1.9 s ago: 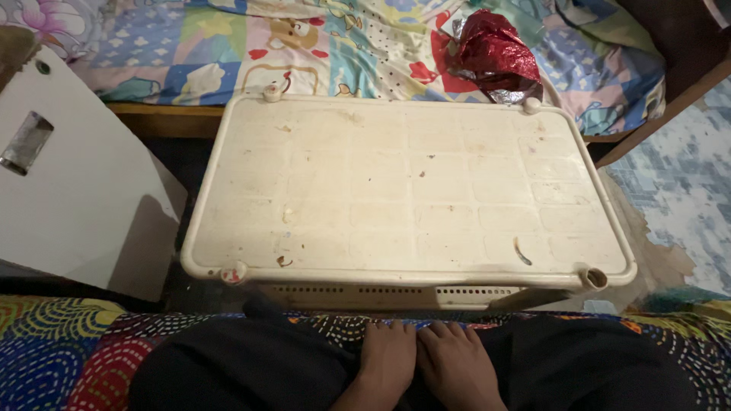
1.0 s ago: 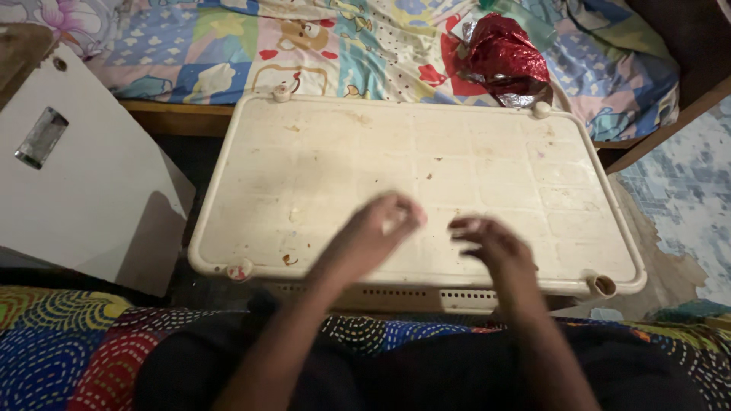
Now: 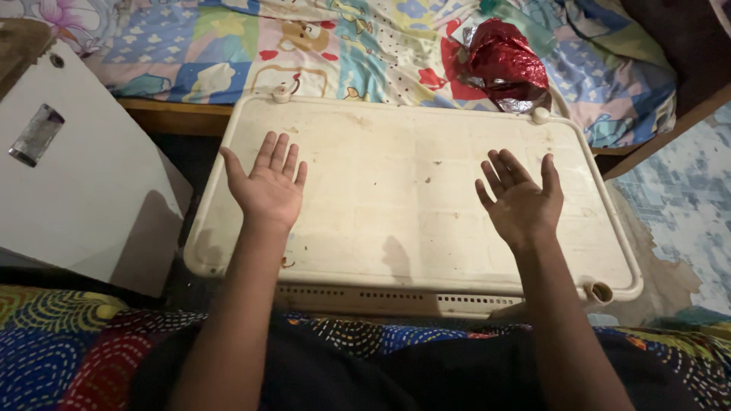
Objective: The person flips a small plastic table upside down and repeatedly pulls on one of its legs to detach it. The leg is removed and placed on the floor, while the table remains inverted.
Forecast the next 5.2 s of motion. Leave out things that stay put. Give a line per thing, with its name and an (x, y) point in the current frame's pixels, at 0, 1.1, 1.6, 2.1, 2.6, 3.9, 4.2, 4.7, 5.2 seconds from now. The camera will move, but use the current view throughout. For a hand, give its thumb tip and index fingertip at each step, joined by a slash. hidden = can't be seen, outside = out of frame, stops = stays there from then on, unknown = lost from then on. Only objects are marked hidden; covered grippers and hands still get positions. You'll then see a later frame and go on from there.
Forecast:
cream plastic table: (411, 198) (411, 198) (411, 198) (412, 198) (411, 189) (343, 163) (347, 164) (377, 161) (384, 157)
left hand: (220, 151)/(277, 132) (222, 176)/(219, 185) (204, 209)/(207, 223) (197, 211)/(193, 226) (192, 185)/(203, 195) (171, 57)/(173, 33) (198, 25)/(193, 11) outside/(348, 1) (505, 22)/(465, 12)
right hand: (550, 157)/(501, 151) (534, 181)/(517, 177) (503, 204)/(497, 198) (468, 237)/(476, 223) (404, 305)/(414, 217) (393, 281)/(374, 221) (407, 277)/(401, 215) (435, 261)/(476, 191) (531, 212)/(604, 144)

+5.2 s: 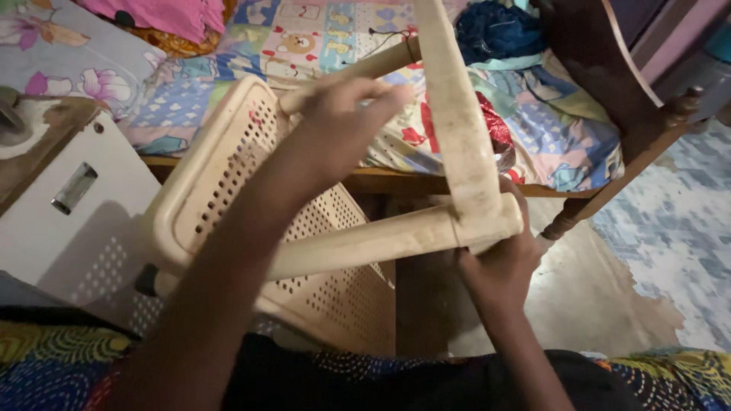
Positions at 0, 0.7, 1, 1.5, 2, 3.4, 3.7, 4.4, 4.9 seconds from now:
cream plastic table: (360, 205) (384, 204) (386, 202) (376, 203) (374, 211) (374, 205) (376, 208) (369, 213) (370, 211)
cream plastic table leg tube: (360, 245) (360, 245) (360, 245) (360, 245) (360, 245) (360, 245) (360, 245) (360, 245) (359, 273)
left hand: (401, 103)/(386, 96) (230, 187)/(212, 183) (230, 184)/(213, 181) (220, 171)/(189, 163) (238, 166)/(200, 152) (242, 178)/(212, 144) (241, 177)/(213, 146) (241, 176)/(216, 147) (245, 181)/(210, 147)
right hand: (458, 233)/(496, 177) (521, 219)/(540, 199) (526, 224)/(545, 215) (507, 243)/(526, 235) (510, 248)/(523, 251) (557, 187)/(560, 150) (549, 192)/(565, 152) (348, 259)/(353, 223) (381, 265)/(371, 247)

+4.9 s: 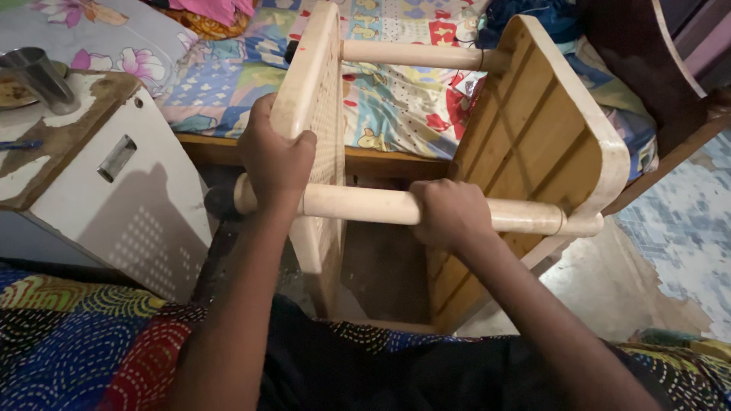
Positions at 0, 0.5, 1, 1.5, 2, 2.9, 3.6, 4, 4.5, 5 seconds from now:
right hand: (424, 221)/(415, 205) (427, 225)/(412, 211) (415, 223)/(413, 196) (382, 214)/(380, 198) (382, 227)/(367, 206) (414, 212)/(417, 194) (417, 219)/(417, 200) (416, 224)/(406, 208) (416, 224)/(407, 194) (429, 227)/(432, 196)

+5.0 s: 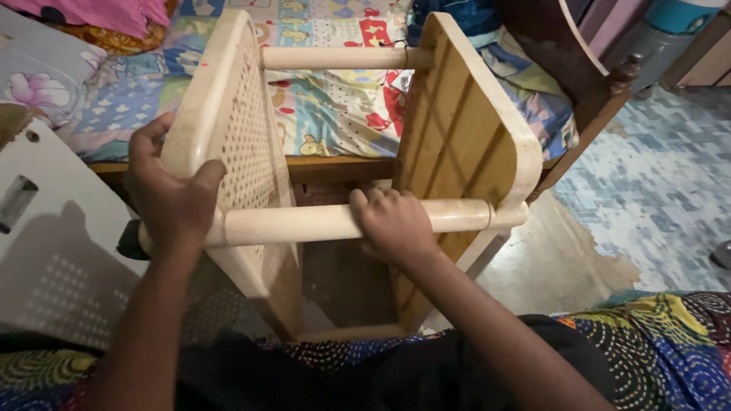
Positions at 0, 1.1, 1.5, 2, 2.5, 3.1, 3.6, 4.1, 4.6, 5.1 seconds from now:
left hand: (212, 163)/(168, 123) (217, 164)/(179, 125) (218, 164)/(181, 125) (218, 166)/(183, 127) (216, 166)/(177, 127) stops
right hand: (368, 236)/(367, 205) (379, 232)/(369, 212) (377, 237)/(366, 222) (375, 247)/(363, 224) (349, 235)/(333, 194) (316, 232)/(304, 210) (315, 241)/(296, 219) (314, 251)/(293, 222) (304, 244)/(286, 205) (301, 217)/(289, 196)

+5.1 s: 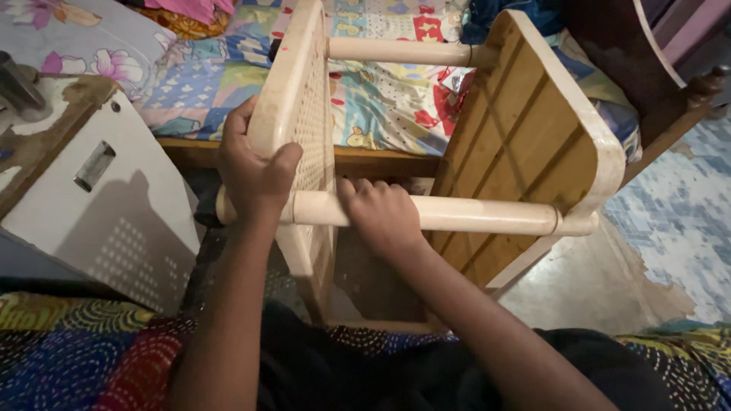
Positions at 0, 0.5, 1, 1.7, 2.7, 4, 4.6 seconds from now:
right hand: (360, 202)/(350, 182) (364, 221)/(353, 205) (362, 234)/(346, 209) (389, 216)/(390, 200) (394, 241)/(386, 228) (397, 221)/(388, 201) (390, 238)/(377, 209)

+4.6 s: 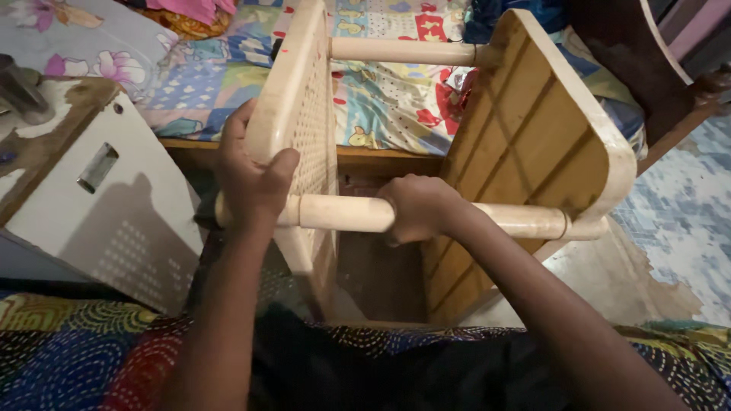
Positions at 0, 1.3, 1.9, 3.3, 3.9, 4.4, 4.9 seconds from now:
left hand: (288, 149)/(255, 103) (284, 148)/(252, 101) (284, 147)/(252, 100) (287, 151)/(255, 103) (378, 157)/(352, 119) (484, 209)/(490, 199) (471, 237)/(484, 210)
right hand: (392, 243)/(379, 213) (404, 232)/(380, 200) (404, 234)/(383, 208) (375, 241)/(378, 198) (587, 140)/(625, 110) (589, 148)/(613, 121) (591, 147)/(614, 121)

